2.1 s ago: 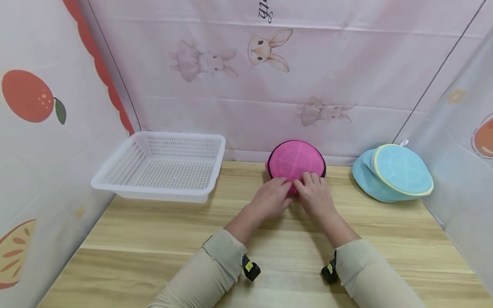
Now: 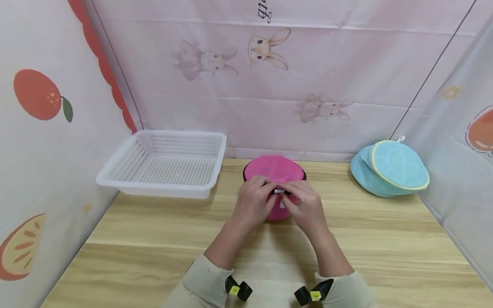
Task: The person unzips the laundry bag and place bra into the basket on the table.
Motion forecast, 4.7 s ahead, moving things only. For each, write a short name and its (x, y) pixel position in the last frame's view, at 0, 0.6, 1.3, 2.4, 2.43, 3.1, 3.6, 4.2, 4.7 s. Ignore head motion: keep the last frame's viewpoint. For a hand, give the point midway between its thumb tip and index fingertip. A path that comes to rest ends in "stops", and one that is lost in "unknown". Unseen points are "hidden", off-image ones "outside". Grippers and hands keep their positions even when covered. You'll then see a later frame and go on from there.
right hand: (277, 189) (275, 194) (279, 191) (274, 193) (274, 193) (270, 195) (269, 196) (275, 193) (281, 193)

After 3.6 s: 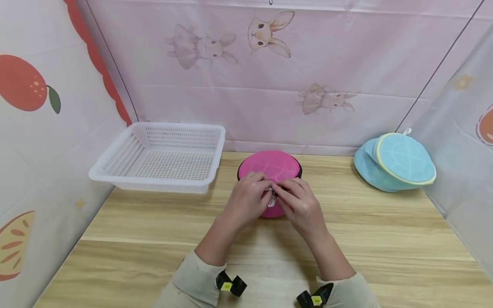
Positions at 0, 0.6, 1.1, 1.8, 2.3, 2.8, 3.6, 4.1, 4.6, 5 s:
right hand: (270, 191) (277, 189) (283, 189) (287, 187) (277, 190) (279, 190) (276, 188) (281, 188) (286, 188) (287, 188)

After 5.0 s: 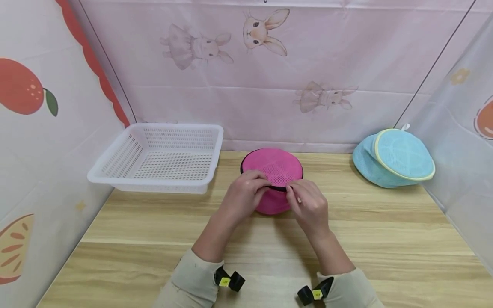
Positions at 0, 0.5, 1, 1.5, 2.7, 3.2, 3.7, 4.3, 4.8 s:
left hand: (267, 186) (265, 184) (276, 191) (276, 191) (275, 191) (273, 191) (269, 188) (267, 186) (273, 188)

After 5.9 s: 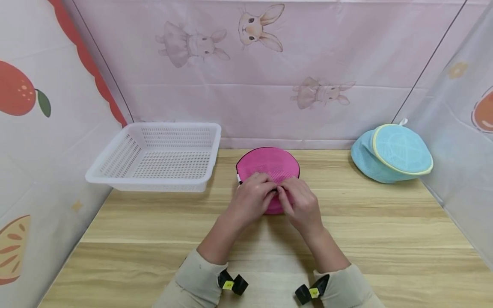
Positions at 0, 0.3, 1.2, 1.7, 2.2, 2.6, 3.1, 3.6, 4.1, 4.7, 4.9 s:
left hand: (274, 189) (273, 189) (271, 187) (266, 181) (275, 186) (275, 186) (274, 186) (274, 185) (274, 186) (269, 183) (265, 181)
right hand: (276, 188) (275, 189) (285, 182) (281, 184) (276, 186) (274, 185) (272, 183) (272, 183) (272, 183) (279, 180) (280, 179)

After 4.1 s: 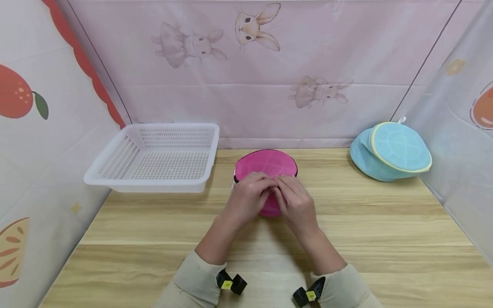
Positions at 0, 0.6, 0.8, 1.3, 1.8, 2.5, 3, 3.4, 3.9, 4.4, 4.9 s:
left hand: (272, 186) (267, 183) (263, 181) (258, 180) (256, 180) (270, 185) (271, 188) (270, 187) (266, 185) (260, 183) (263, 182)
right hand: (270, 183) (277, 180) (279, 179) (282, 179) (282, 179) (274, 183) (275, 184) (278, 182) (284, 178) (286, 177) (281, 180)

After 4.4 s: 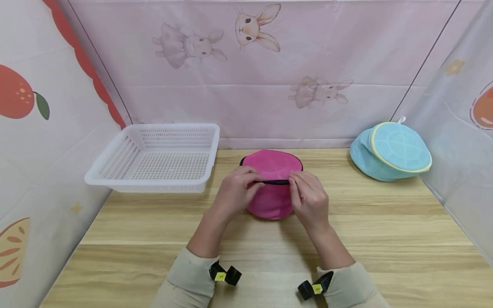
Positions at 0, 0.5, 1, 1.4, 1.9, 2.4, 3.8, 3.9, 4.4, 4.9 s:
left hand: (261, 183) (263, 182) (271, 185) (273, 187) (272, 189) (269, 188) (274, 185) (274, 185) (272, 185) (267, 182)
right hand: (287, 177) (282, 180) (275, 183) (274, 184) (280, 182) (286, 178) (276, 182) (276, 182) (282, 179) (288, 176)

